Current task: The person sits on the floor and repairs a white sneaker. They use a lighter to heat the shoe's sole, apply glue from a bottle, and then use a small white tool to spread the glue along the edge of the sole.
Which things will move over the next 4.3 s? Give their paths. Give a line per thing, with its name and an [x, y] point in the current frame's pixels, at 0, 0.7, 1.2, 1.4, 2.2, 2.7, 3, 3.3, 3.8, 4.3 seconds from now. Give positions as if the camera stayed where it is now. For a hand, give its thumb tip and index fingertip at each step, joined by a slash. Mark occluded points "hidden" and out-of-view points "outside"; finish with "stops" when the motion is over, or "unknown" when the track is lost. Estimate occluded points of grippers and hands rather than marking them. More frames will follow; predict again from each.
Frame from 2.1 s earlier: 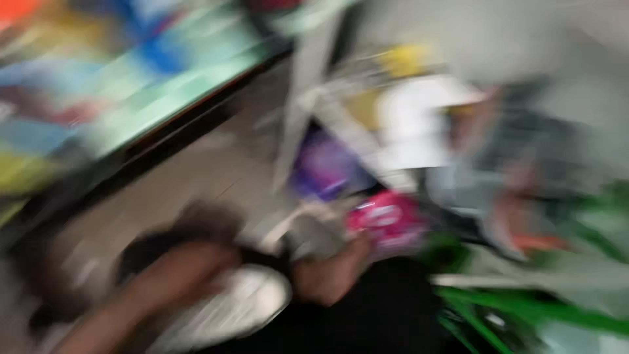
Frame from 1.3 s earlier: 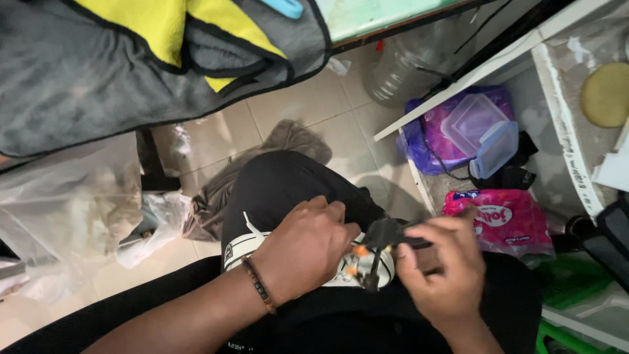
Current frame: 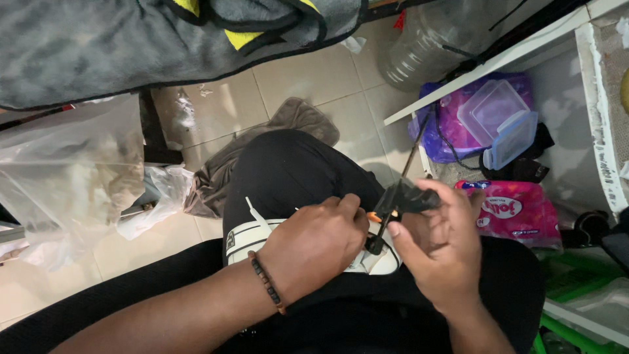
black bar clamp with orange pads: [395, 200] [397, 206] [391, 210] [388, 213] [382, 208] [383, 209] [381, 209] [380, 216] stops
left hand: [350, 234]/[351, 237] [344, 243]/[352, 243] [346, 243]/[353, 242] [349, 243]/[353, 243] [342, 244]/[349, 244] [332, 240]/[346, 243] [336, 241]/[347, 244] [346, 250]/[363, 226] [348, 239]/[347, 239] [343, 242]/[341, 244]
right hand: [391, 235]/[421, 190] [367, 272]/[421, 198] [362, 269]/[417, 208] [365, 274]/[413, 220] [352, 264]/[399, 194] [351, 260]/[393, 198] [351, 260]/[391, 200] [350, 261]/[388, 209] [354, 266]/[393, 209] [352, 272]/[392, 208]

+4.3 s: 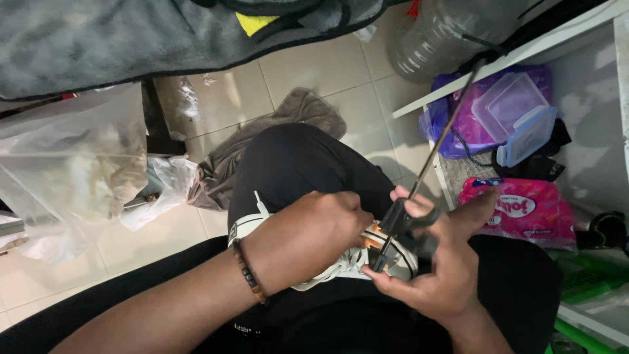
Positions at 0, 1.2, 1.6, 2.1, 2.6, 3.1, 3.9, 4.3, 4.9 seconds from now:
white sneaker: [322, 249] [319, 244] [324, 245] [336, 256] [339, 255] [341, 252] [344, 253] [343, 243] [333, 241]
black bar clamp with orange pads: [397, 216] [389, 215] [390, 218] [392, 236] [372, 216] [366, 213] [369, 216] [373, 181] [381, 177]
left hand: [355, 243]/[353, 245] [339, 235]/[352, 241] [354, 241]/[356, 243] [361, 254]/[370, 241] [351, 247]/[362, 232] [332, 243]/[353, 233] [340, 245]/[362, 232] [365, 224]/[359, 210] [362, 218]/[362, 203]
right hand: [365, 275]/[411, 210] [363, 265]/[400, 207] [362, 270]/[398, 210] [363, 310]/[415, 227] [433, 251]/[431, 208] [421, 238]/[411, 214] [414, 238]/[404, 218] [425, 239]/[412, 219] [380, 233]/[388, 210]

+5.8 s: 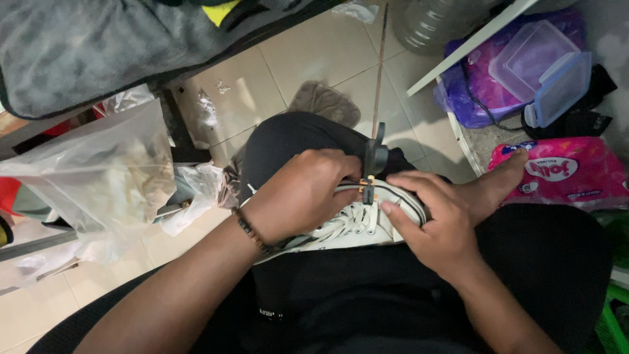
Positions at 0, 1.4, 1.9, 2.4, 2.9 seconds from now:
white sneaker: [336, 218] [332, 233] [329, 229] [326, 231] [324, 229]
black bar clamp with orange pads: [374, 154] [384, 184] [385, 183] [393, 177] [433, 186]
left hand: [357, 197]/[360, 186] [364, 218]/[358, 214] [362, 215]/[354, 216] [365, 217]/[356, 222] [367, 226]/[360, 216]
right hand: [385, 208]/[395, 180] [390, 212]/[384, 167] [384, 214]/[389, 170] [394, 200]/[397, 163] [430, 211]/[436, 161]

